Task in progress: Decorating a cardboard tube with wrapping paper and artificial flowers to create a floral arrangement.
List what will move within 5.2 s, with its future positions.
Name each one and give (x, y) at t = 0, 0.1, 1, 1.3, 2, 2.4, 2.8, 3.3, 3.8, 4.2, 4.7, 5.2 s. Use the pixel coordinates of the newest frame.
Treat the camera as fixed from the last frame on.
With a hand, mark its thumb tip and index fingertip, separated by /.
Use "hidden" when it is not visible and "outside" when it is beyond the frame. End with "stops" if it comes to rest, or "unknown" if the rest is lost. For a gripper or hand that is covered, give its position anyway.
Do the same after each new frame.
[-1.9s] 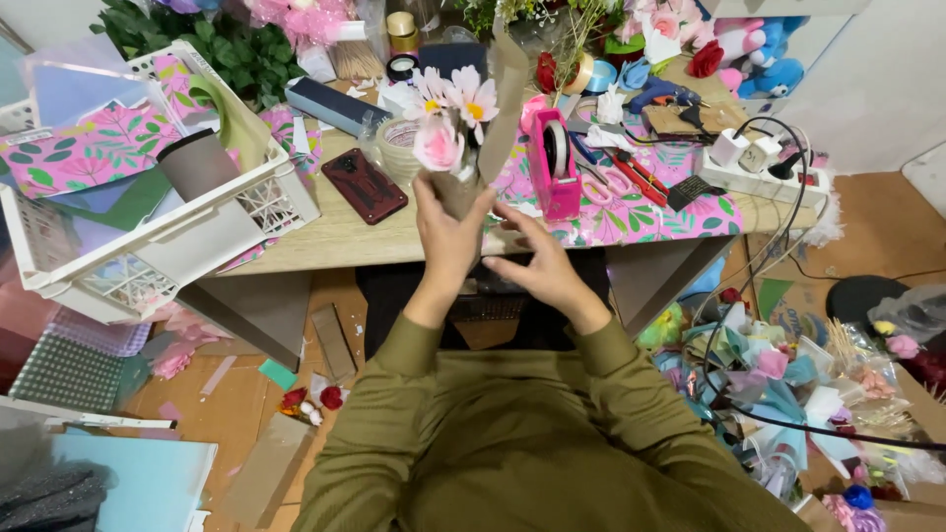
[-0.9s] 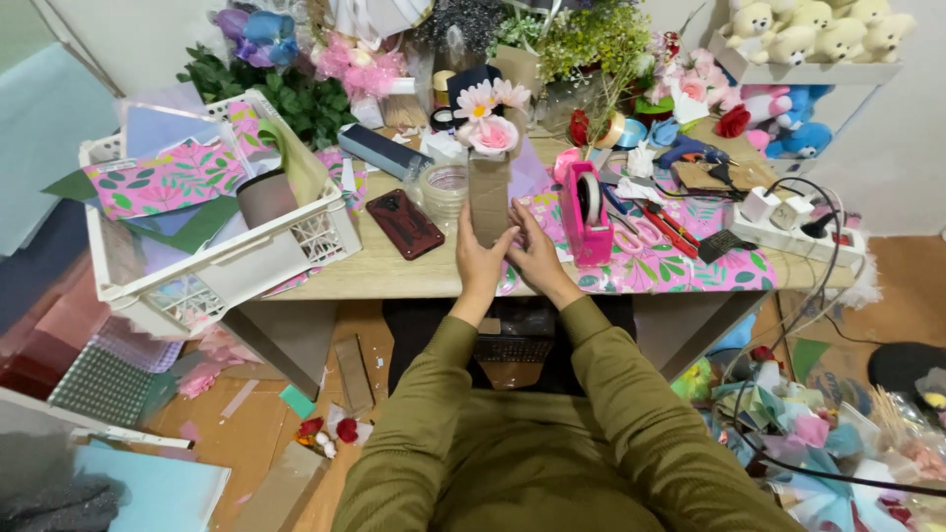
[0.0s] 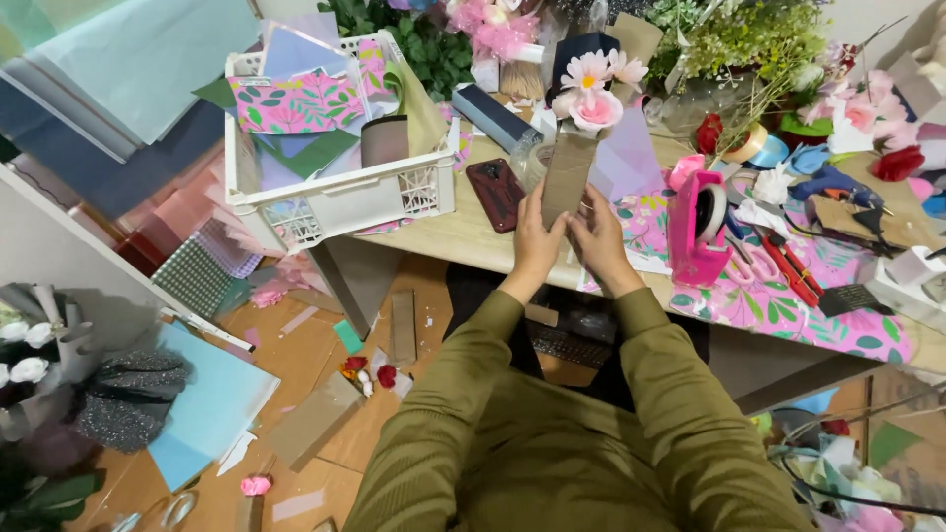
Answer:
dark green paper sheet: (310, 152) (310, 152) (310, 152) (310, 152) (310, 152) (317, 163) (303, 126) (306, 71) (274, 8) (281, 89) stops
shiny green film piece: hidden hidden hidden hidden hidden hidden hidden hidden hidden (322, 125) (340, 133) (305, 124)
pink leaf-patterned paper piece: (299, 102) (299, 102) (299, 102) (299, 102) (299, 102) (299, 102) (307, 95) (343, 86) stops
left hand: (568, 214)/(543, 177) (566, 215)/(543, 179) (563, 211)/(538, 181) (550, 209)/(529, 185) (302, 117)/(300, 107) (289, 158)/(286, 147) (286, 113)/(288, 128) (254, 66)/(257, 57) (214, 0)/outside (258, 158)/(302, 148) (333, 131)/(346, 133) (379, 163)/(373, 132)
right hand: (567, 217)/(584, 176) (563, 216)/(582, 176) (575, 211)/(603, 177) (578, 211)/(603, 180) (586, 215)/(600, 190) (585, 217)/(598, 197) (587, 220)/(599, 202) stops

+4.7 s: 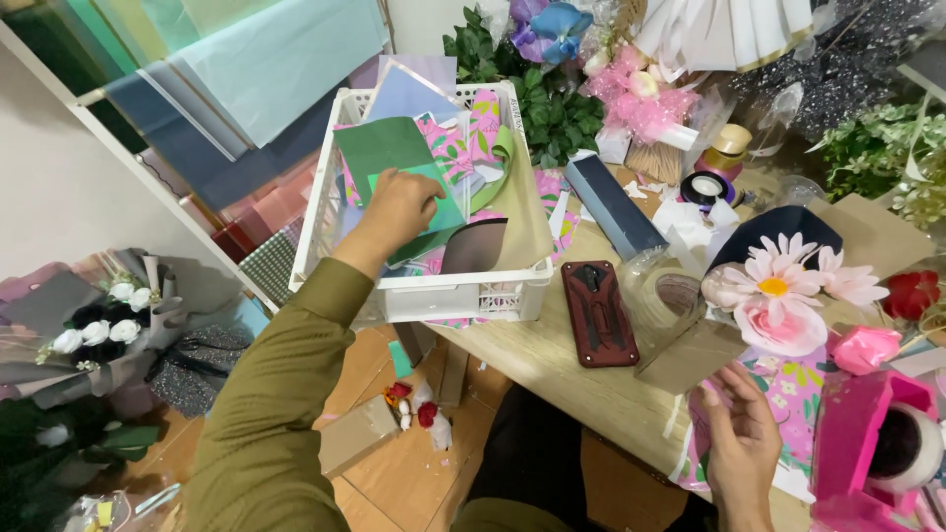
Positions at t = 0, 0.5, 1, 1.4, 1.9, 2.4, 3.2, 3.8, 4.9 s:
dark green paper sheet: (384, 154) (382, 149) (382, 149) (382, 149) (382, 149) (382, 149) (360, 130) (371, 140) hidden
shiny green film piece: (432, 204) (397, 189) (397, 189) (397, 189) (397, 189) (397, 189) hidden hidden hidden
pink leaf-patterned paper piece: (448, 151) (448, 151) (448, 151) (448, 151) (448, 151) (448, 151) (419, 118) (441, 123) (454, 69)
light green paper strip: (495, 173) (495, 173) (495, 173) (495, 173) (495, 173) (495, 173) (445, 135) (467, 161) (384, 75)
light blue translucent sheet: (408, 96) (408, 96) (408, 96) (408, 96) (408, 96) (408, 96) (408, 96) (408, 96) (420, 154)
left hand: (425, 199)/(439, 201) (467, 237)/(469, 198) (449, 236)/(461, 197) (456, 236)/(460, 197) (460, 237)/(458, 198) (458, 236)/(458, 193) (383, 170)/(396, 145) (418, 213)/(406, 207) (378, 117)/(389, 104)

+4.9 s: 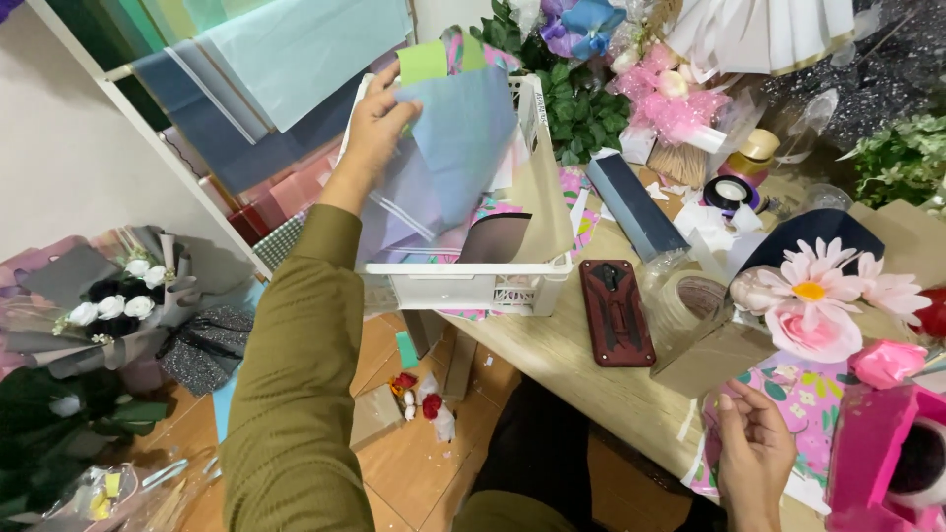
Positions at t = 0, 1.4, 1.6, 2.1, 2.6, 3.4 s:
light green paper strip: (427, 62) (418, 130) stops
light blue translucent sheet: (452, 145) (478, 165) stops
dark translucent sheet with black edge: (497, 238) (493, 239) (493, 196) (435, 160) (423, 175) (423, 175)
left hand: (417, 105)/(427, 92) (493, 255)/(506, 231) (475, 154)/(489, 143) (382, 108)/(376, 83) (506, 250)/(511, 181) (579, 320)/(557, 345)
right hand: (726, 400)/(734, 382) (720, 397)/(726, 379) (720, 399)/(729, 378) (729, 399)/(741, 378) (733, 397)/(751, 379) outside

